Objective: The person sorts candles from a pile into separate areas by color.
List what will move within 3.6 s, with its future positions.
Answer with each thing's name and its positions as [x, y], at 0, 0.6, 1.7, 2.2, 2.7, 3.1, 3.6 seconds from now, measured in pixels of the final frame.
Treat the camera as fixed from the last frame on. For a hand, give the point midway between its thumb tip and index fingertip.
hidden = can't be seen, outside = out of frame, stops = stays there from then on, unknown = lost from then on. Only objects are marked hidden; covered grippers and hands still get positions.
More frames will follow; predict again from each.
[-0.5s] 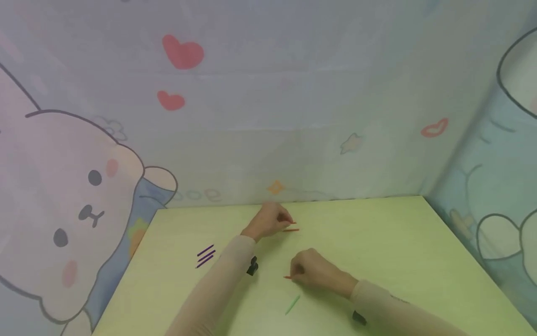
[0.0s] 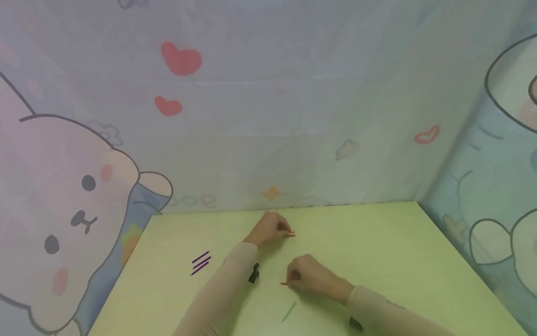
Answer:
left hand: [288, 229] [286, 232] [281, 222] [269, 253] [274, 292] [282, 302] [280, 301]

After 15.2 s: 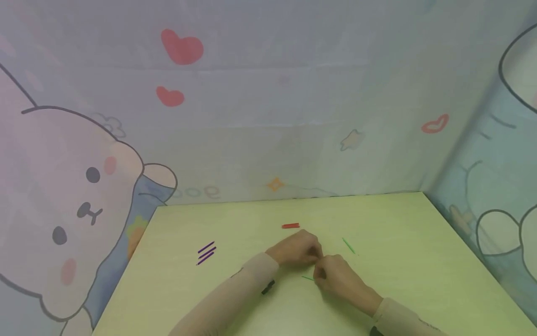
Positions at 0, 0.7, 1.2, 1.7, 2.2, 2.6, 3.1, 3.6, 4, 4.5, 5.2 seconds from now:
green candle: [310, 278] [311, 279] [311, 280] [319, 275] [336, 245] [343, 236] [351, 229] [361, 228] [364, 229] [367, 231] [366, 243]
right hand: [314, 274] [314, 275] [314, 275] [321, 270] [335, 245] [342, 238] [349, 231] [359, 230] [361, 230] [364, 233] [364, 242]

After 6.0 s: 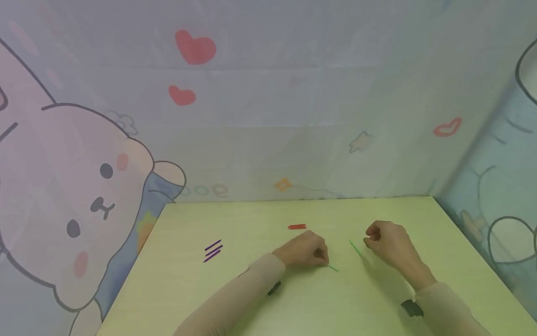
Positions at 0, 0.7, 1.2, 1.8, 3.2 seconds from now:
right hand: [358, 235] [326, 264] [313, 303] [313, 325] unknown

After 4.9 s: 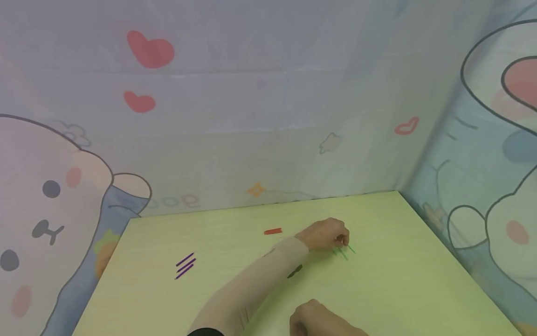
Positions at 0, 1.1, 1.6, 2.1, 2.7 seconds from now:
left hand: [337, 241] [323, 239] [292, 217] [253, 232] unknown

